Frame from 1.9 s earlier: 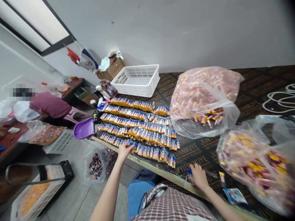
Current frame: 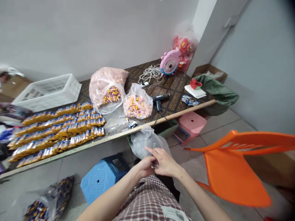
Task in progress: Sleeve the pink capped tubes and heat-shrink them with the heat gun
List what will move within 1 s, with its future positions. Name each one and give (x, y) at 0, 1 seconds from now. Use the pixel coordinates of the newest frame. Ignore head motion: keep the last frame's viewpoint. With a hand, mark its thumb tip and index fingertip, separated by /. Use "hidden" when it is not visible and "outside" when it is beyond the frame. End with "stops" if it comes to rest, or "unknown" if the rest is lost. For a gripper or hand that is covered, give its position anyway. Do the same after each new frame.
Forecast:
small bunch of blue shrink sleeves: (154, 163) (118, 142)
left hand: (159, 159)/(161, 158) (122, 141)/(125, 142)
right hand: (157, 168)/(146, 148) (131, 125)/(130, 123)

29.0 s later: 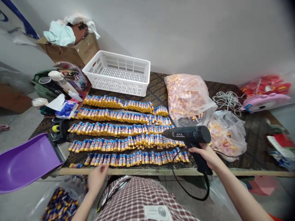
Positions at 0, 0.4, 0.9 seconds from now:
black heat gun: (192, 136) (208, 139) (201, 134)
left hand: (108, 166)/(107, 170) (157, 144)/(156, 136) (162, 147)/(160, 137)
right hand: (189, 148)/(188, 146) (204, 150)/(201, 147) (199, 143)/(198, 142)

